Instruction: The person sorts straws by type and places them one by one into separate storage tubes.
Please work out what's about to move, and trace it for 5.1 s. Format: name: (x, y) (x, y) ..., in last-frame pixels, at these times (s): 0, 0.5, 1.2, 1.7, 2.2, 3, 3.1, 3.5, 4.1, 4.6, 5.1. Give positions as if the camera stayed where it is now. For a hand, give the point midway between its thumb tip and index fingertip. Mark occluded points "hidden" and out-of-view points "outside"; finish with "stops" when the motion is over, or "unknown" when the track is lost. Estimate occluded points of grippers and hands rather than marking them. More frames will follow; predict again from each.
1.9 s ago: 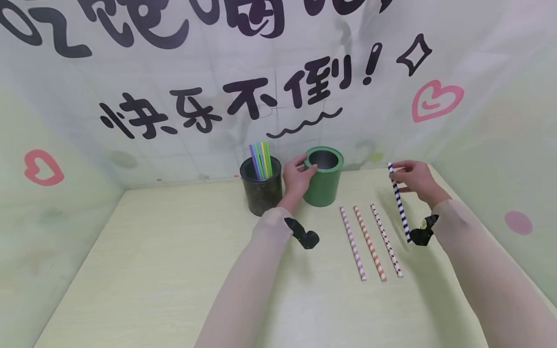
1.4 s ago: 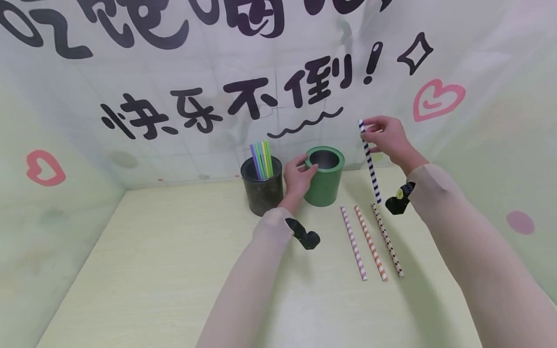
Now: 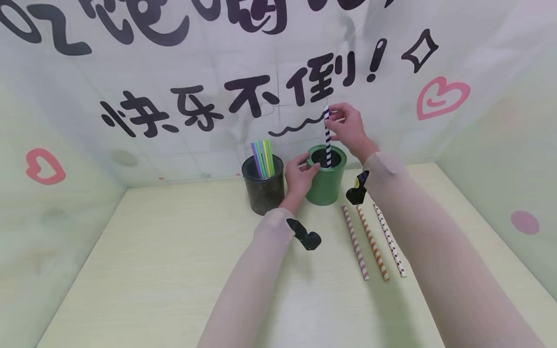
navy and white striped straw: (328, 138) (323, 147) (319, 150) stops
white straw with red dots: (390, 241) (390, 241) (390, 241) (390, 241) (390, 241) (390, 241) (390, 241) (389, 241) (389, 239) (390, 235) (386, 213)
right hand: (319, 115) (314, 137) (313, 145) (320, 141) (346, 152) (369, 198) (369, 201) (367, 204) (367, 205) (369, 199) (368, 176)

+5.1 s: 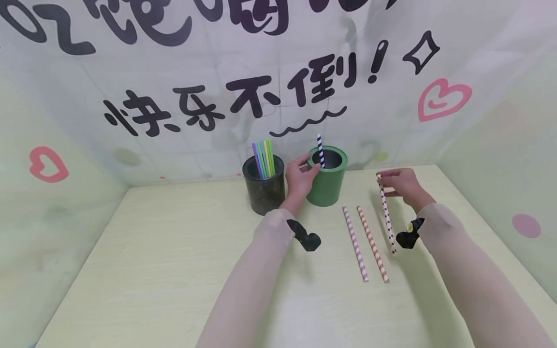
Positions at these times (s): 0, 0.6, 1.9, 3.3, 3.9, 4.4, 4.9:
white straw with red dots: (386, 214) (369, 168) (332, 141) (324, 150) stops
right hand: (369, 177) (356, 129) (322, 117) (314, 136) (318, 134) (327, 142) (340, 163)

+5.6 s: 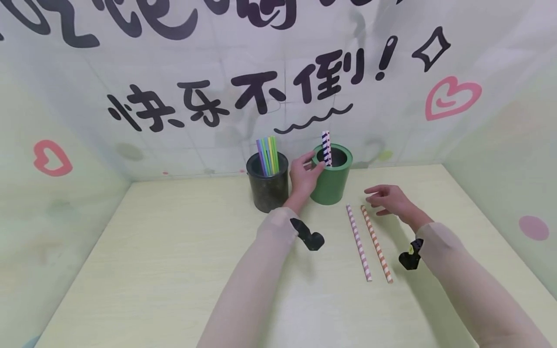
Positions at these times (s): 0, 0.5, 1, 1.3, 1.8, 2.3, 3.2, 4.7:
orange and white striped straw: (376, 244) (376, 244) (377, 244) (377, 244) (378, 243) (381, 232) (376, 190) (354, 124)
right hand: (358, 196) (356, 207) (355, 209) (356, 209) (357, 208) (363, 195) (359, 151) (344, 82)

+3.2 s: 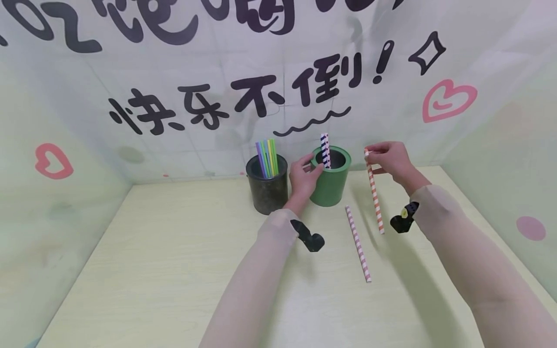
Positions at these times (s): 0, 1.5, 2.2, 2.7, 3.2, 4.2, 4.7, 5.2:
orange and white striped straw: (374, 191) (351, 127) (343, 126) (341, 140) (336, 148) (332, 150) stops
right hand: (358, 153) (341, 86) (336, 91) (332, 119) (328, 133) (323, 136) (326, 135) (338, 151)

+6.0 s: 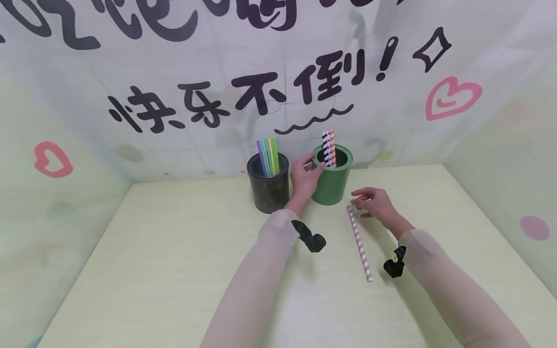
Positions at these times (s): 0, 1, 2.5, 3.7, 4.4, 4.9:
pink and white striped straw: (359, 243) (361, 243) (360, 198) (343, 118) (344, 139) (339, 147)
right hand: (345, 197) (341, 209) (353, 159) (336, 79) (336, 117) (331, 133)

